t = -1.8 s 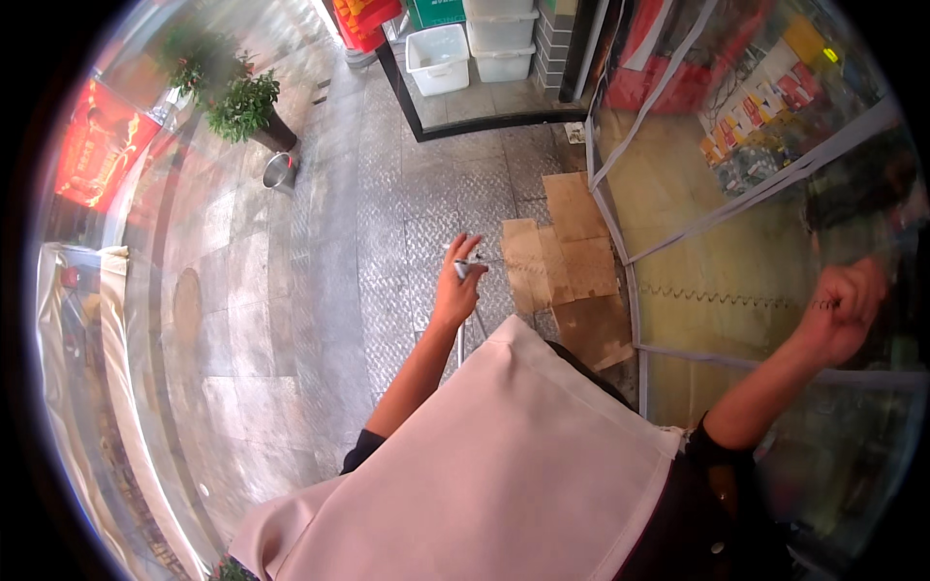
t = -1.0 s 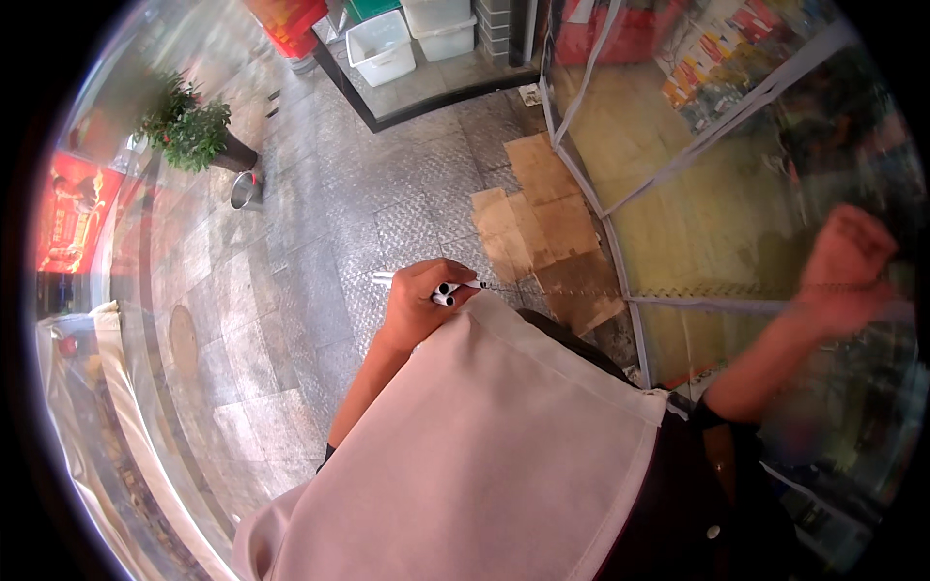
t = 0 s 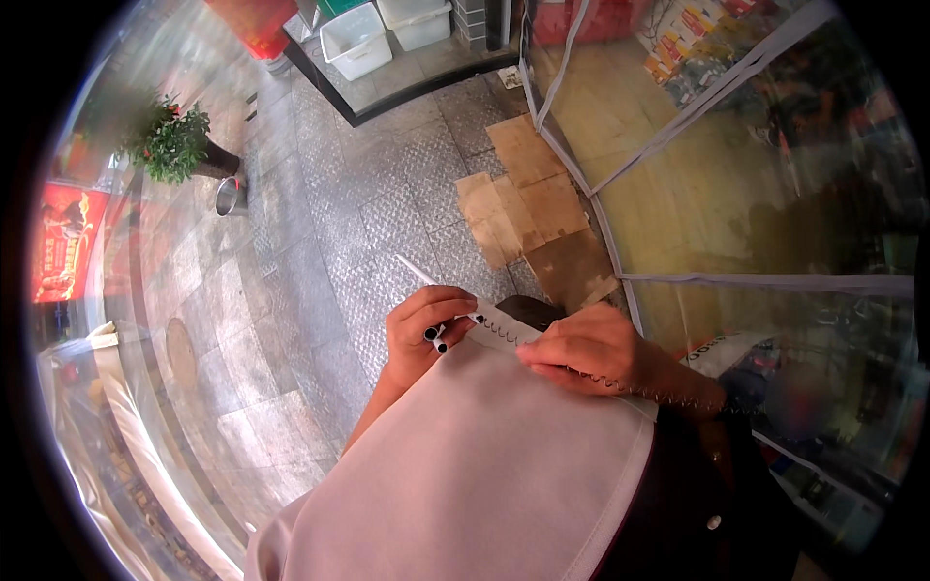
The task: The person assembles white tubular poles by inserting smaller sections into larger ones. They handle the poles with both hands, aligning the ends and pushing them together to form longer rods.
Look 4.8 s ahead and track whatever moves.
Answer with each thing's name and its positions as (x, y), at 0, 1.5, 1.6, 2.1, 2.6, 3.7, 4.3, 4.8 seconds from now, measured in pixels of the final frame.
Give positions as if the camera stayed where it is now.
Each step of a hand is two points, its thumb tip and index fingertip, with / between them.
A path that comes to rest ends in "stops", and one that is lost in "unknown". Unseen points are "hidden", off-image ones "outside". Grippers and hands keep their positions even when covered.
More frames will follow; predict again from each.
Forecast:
white tubular pole: (429, 280) (342, 238) (359, 243) (412, 195) (569, 109) (446, 127) hidden hidden
white tubular pole: (439, 343) (367, 276) (382, 292) (372, 273) (416, 210) (479, 152) (338, 188) (412, 202)
white tubular pole: (432, 334) (316, 258) (336, 266) (363, 266) (295, 259) (368, 267) (334, 267) (386, 263)
thin coiled spring: (581, 373) hidden hidden hidden hidden hidden (569, 163) (575, 172)
left hand: (468, 315)/(472, 306) (332, 233)/(337, 226) (355, 242)/(361, 230) (266, 252)/(284, 216) (227, 327)/(234, 323) (388, 240)/(396, 221) (326, 277)/(329, 265) (370, 258)/(375, 250)
right hand: (538, 364)/(533, 351) (517, 319)/(505, 294) (516, 300)/(506, 270) (492, 243)/(495, 235) (592, 180)/(596, 160) (460, 202)/(459, 202) unknown

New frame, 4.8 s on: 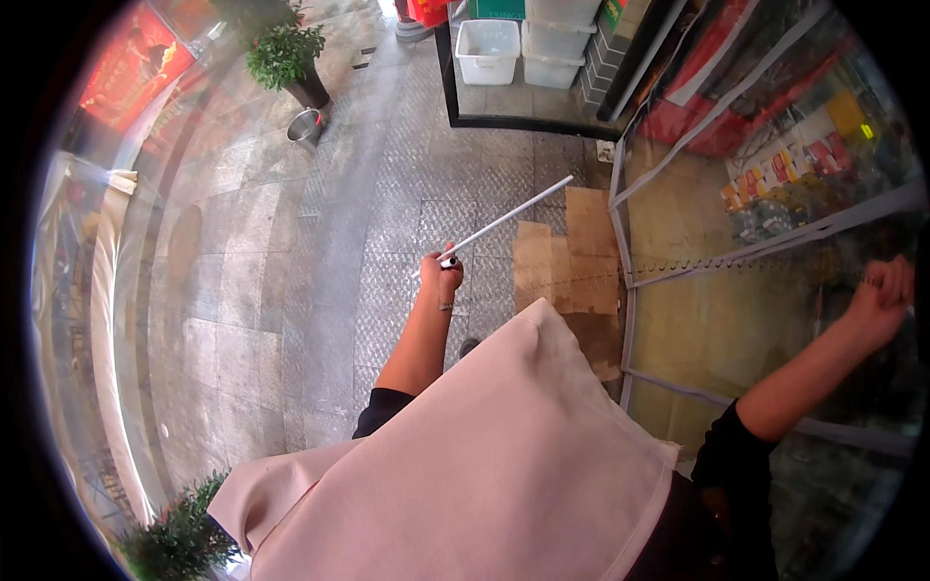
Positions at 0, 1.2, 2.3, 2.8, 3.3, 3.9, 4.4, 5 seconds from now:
white tubular pole: (498, 222) (507, 235) (506, 239) (510, 235) (512, 247) (507, 249) stops
white tubular pole: (449, 263) (457, 270) (454, 270) stops
left hand: (436, 251)/(445, 247) (444, 257)/(452, 255) (442, 260)/(449, 260) (444, 258)/(451, 258) (446, 264)/(452, 266) stops
right hand: (911, 278)/(906, 292) (920, 285)/(913, 295) (913, 286)/(904, 295) (904, 286)/(897, 292) (901, 289)/(897, 296) (899, 285)/(890, 298) stops

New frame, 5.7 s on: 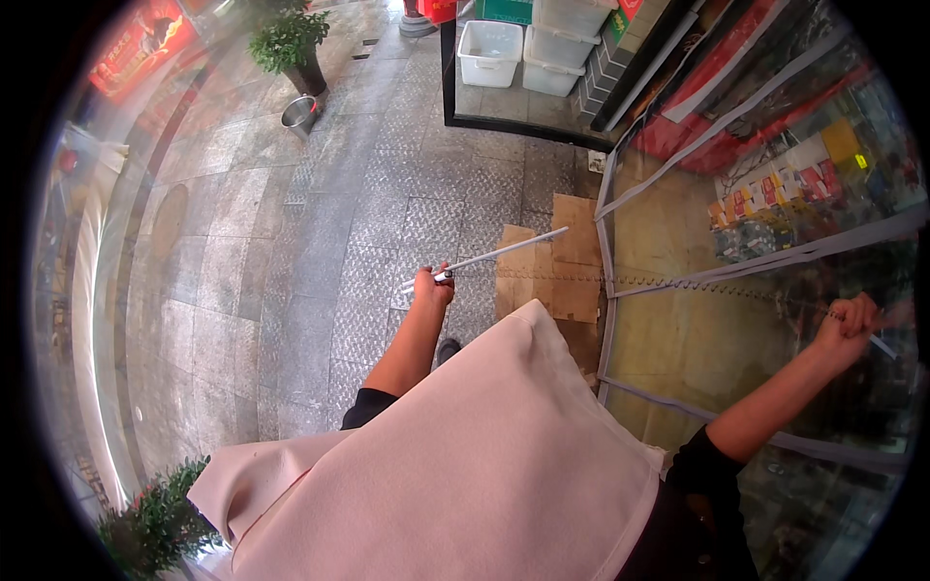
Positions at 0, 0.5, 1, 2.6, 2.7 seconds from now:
white tubular pole: (881, 346) (886, 341) (893, 345) (687, 337) (692, 340)
white tubular pole: (491, 254) (488, 246) (482, 250) (433, 253) (339, 253)
white tubular pole: (440, 276) (434, 271) (402, 267) (505, 209) (522, 217)
thin coiled spring: (661, 283) (662, 287) (667, 304) hidden hidden
left hand: (427, 267)/(435, 268) (423, 260)/(430, 263) (414, 254)/(418, 257) (335, 238)/(351, 205) (284, 238)/(309, 206)
right hand: (881, 313)/(871, 318) (882, 310)/(871, 318) (891, 321)/(881, 323) (686, 313)/(674, 314) (693, 320)/(681, 322)

